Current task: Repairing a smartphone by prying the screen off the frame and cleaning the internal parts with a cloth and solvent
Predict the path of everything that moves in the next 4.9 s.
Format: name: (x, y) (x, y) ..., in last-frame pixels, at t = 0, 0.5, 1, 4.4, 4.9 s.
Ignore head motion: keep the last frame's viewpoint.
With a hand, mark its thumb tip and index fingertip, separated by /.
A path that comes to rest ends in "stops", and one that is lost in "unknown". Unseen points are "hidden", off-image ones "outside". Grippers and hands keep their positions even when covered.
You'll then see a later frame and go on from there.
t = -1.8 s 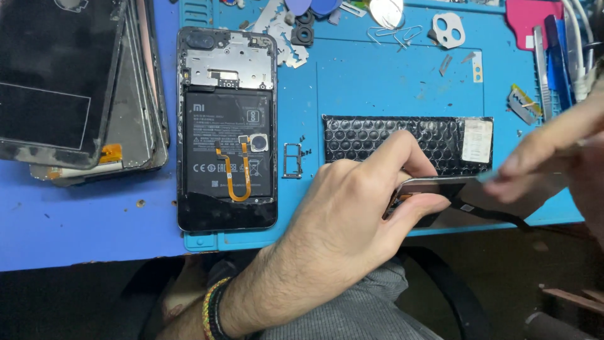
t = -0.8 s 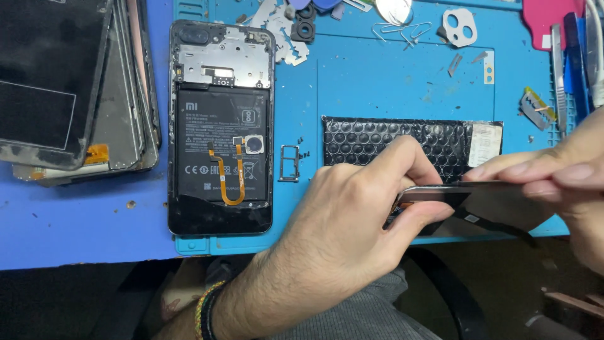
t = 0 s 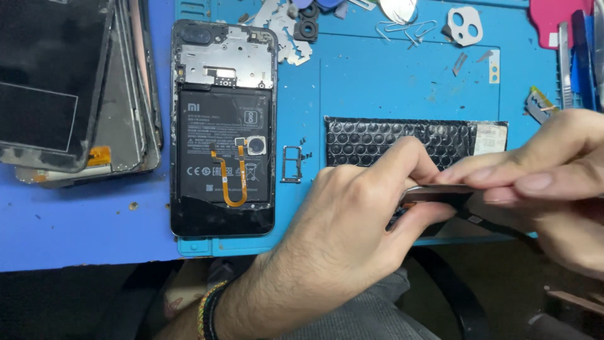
phone screen panel: (477, 210) (499, 207) (535, 227) (434, 207) (434, 207)
left hand: (442, 212)/(428, 183) (453, 212)/(438, 189) (497, 201)/(482, 208) outside outside

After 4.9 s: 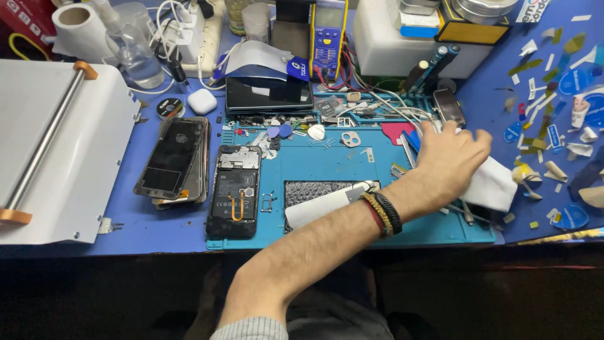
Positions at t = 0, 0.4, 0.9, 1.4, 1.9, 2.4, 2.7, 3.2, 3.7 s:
frayed grey cloth: hidden (477, 278) (196, 315) (67, 323) outside (119, 329) (138, 335) outside outside
clear spray bottle: (135, 55) (135, 55) (135, 55) (135, 55) (135, 55) (135, 55) (133, 43) (133, 156) outside
left hand: (458, 162)/(479, 135) (442, 325)/(476, 254) outside outside/(75, 315) outside (90, 327)/outside outside outside outside

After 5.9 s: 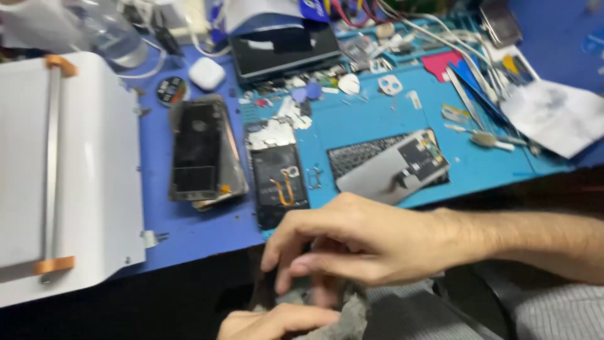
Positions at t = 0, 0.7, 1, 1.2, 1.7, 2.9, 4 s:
phone screen panel: (393, 170) (393, 170) (404, 167) (394, 169) (394, 181) (374, 110) (366, 106)
frayed grey cloth: (330, 316) (477, 257) (486, 259) (520, 220) (570, 186) (462, 177) (453, 158)
left hand: (317, 334)/(337, 320) (441, 231)/(436, 218) (451, 175)/(412, 132) (435, 190)/(413, 126) (437, 167)/(405, 152) (394, 73)/(344, 46) (394, 64)/(328, 39)
right hand: (291, 270)/(270, 269) (504, 269)/(486, 280) (559, 268)/(518, 288) outside/(540, 229) outside/(560, 170) (472, 184)/(437, 163) (442, 140)/(431, 130)

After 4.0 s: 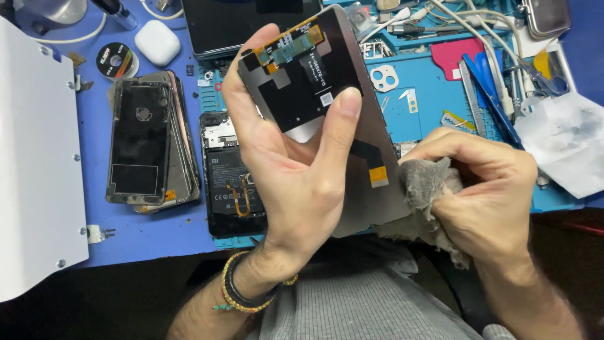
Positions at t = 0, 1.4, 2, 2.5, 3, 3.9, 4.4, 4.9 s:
phone screen panel: (326, 127) (297, 175) (287, 163) (270, 149) (301, 108) (276, 113) (264, 206) (366, 153)
frayed grey cloth: (427, 203) (424, 201) (416, 199) (406, 216) (418, 219) (409, 227) (411, 219) (470, 161)
left hand: (352, 95)/(270, 38) (284, 238)/(311, 103) (249, 244)/(293, 100) (230, 236)/(277, 75) (250, 124)/(333, 40) (292, 170)/(303, 134) (355, 203)/(371, 174) (323, 129)/(373, 131)
right hand: (420, 175)/(407, 163) (424, 158)/(428, 169) (404, 161)/(418, 165) (385, 170)/(399, 179) (383, 195)/(410, 189) (380, 192)/(400, 197) (420, 198)/(402, 192) (464, 95)/(452, 91)

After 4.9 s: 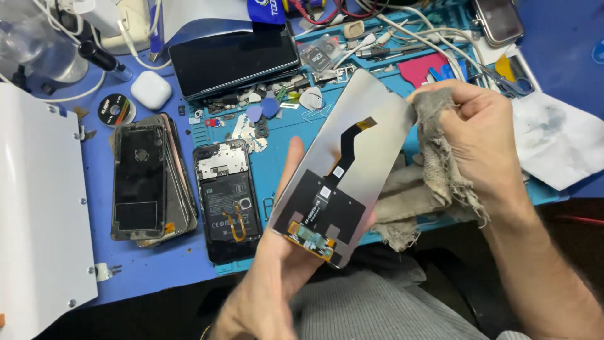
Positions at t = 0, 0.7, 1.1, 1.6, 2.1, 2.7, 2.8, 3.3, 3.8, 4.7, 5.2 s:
phone screen panel: (342, 168) (337, 187) (344, 194) (351, 192) (362, 187) (345, 174) (308, 152) (313, 154) (281, 138) (274, 124) (262, 132)
frayed grey cloth: (434, 165) (435, 161) (428, 172) (427, 171) (424, 169) (409, 175) (393, 211) (390, 198) (389, 219) (395, 220) (392, 199)
left hand: (291, 152)/(343, 147) (353, 177)/(353, 160) (359, 187)/(357, 162) (367, 187)/(366, 158) (379, 173)/(366, 143) (357, 159)/(340, 128) (340, 145)/(320, 114) (339, 144)/(320, 118) (296, 120)/(273, 91) (292, 110)/(266, 81) (236, 114)/(298, 65)
right hand: (419, 107)/(408, 104) (427, 118)/(405, 108) (407, 123)/(402, 124) (427, 145)/(410, 124) (417, 140)/(414, 127) (396, 153)/(396, 143) (389, 177)/(383, 167) (383, 164)/(383, 159) (366, 204)/(368, 193) (377, 199)/(380, 188) (373, 171)/(375, 166)

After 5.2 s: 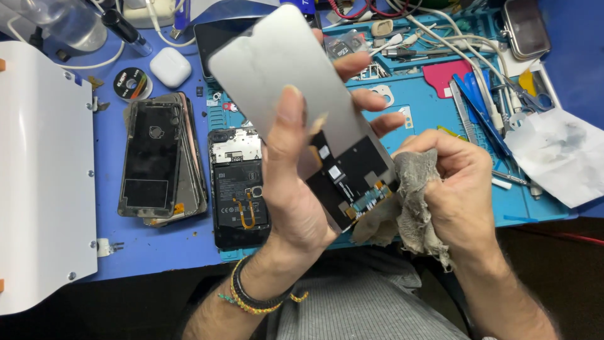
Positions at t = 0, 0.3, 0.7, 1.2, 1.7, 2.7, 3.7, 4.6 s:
phone screen panel: (304, 121) (294, 131) (296, 142) (293, 146) (316, 132) (378, 203) (470, 125) (345, 191)
frayed grey cloth: (415, 203) (416, 202) (435, 209) (428, 208) (429, 209) (524, 170) (477, 211) (382, 197)
left hand: (285, 99)/(346, 56) (238, 128)/(285, 51) (222, 142)/(271, 60) (241, 140)/(273, 61) (238, 108)/(343, 46) (342, 154)/(409, 164) (447, 236)/(382, 130) (305, 181)/(325, 142)
right hand: (397, 173)/(400, 169) (397, 168)/(407, 174) (424, 164)/(423, 169) (419, 168)/(417, 172) (411, 179)/(410, 164) (504, 150)/(505, 130) (495, 189)/(513, 165) (387, 216)/(383, 168)

